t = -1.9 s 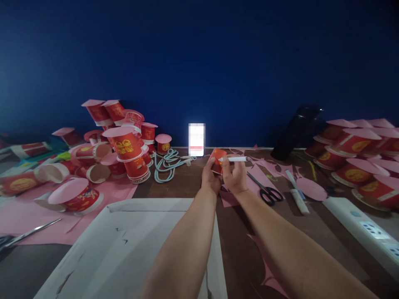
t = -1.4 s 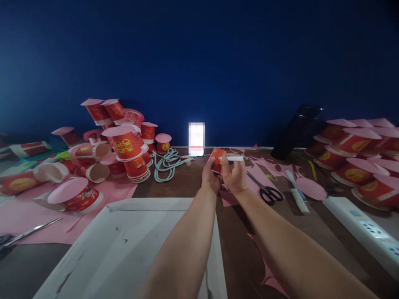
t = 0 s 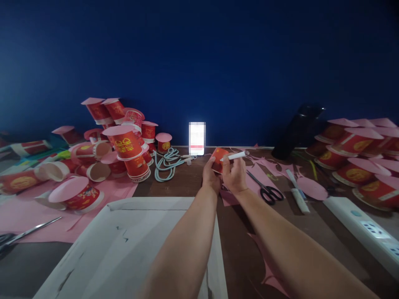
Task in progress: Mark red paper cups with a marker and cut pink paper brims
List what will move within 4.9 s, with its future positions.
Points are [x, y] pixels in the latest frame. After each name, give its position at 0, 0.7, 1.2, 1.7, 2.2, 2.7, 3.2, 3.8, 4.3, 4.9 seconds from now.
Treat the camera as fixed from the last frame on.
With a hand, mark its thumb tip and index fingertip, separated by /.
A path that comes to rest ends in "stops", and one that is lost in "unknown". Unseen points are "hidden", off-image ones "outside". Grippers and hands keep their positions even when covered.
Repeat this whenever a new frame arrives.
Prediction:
white marker: [235, 156] [241, 157] [239, 158] [239, 158] [237, 157] [233, 158] [238, 158] [244, 157] [240, 157] [239, 157]
right hand: [225, 158]/[225, 156] [231, 156]/[230, 153] [230, 157]/[228, 154] [229, 156]/[227, 153] [228, 157]/[226, 155] [224, 158]/[222, 154] [228, 156]/[226, 154] [235, 154]/[234, 150] [231, 155]/[229, 152] [230, 155]/[228, 152]

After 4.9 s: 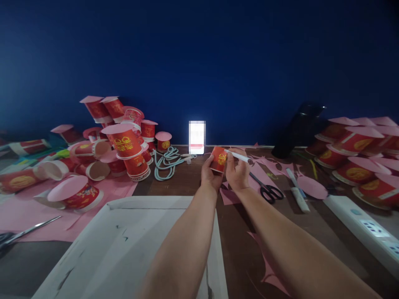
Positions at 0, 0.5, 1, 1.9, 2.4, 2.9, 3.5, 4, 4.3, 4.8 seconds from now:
red paper cup: [218, 159] [218, 159] [218, 159] [228, 152] [229, 149] [240, 149] [238, 151] [232, 152] [231, 153] [237, 149]
white marker: [239, 156] [239, 156] [242, 156] [251, 158] [241, 154] [252, 155] [251, 156] [245, 156] [244, 156] [248, 154]
left hand: [214, 155]/[216, 154] [215, 155]/[217, 154] [212, 154]/[216, 153] [227, 159]/[225, 159] [225, 159]/[224, 158] [320, 217]/[329, 209] [343, 268]/[341, 259] [294, 207]/[306, 212] unknown
right hand: [230, 154]/[228, 151] [229, 154]/[227, 151] [236, 151]/[236, 147] [247, 147]/[244, 149] [232, 151]/[236, 147] [239, 149]/[246, 147] [238, 151]/[246, 147] [232, 153]/[239, 148] [231, 153]/[238, 148] [237, 150]/[243, 146]

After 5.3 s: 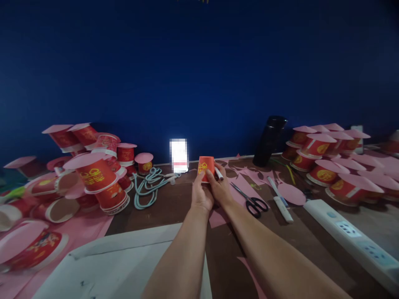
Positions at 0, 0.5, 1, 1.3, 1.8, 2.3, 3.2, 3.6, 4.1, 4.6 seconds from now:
white marker: [228, 169] [228, 168] [221, 173] [225, 171] [223, 172] [220, 172] stops
left hand: [206, 171]/[210, 167] [203, 173]/[203, 171] [200, 172]/[204, 169] [198, 172]/[200, 170] stops

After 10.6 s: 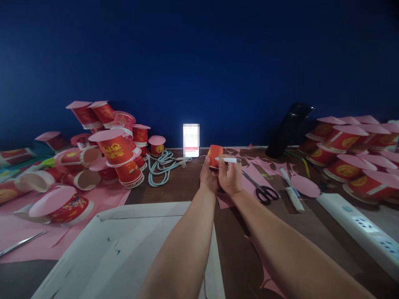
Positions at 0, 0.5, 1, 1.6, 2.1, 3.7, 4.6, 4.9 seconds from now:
white marker: [228, 159] [227, 159] [228, 159] [228, 159] [231, 158] [235, 165] stops

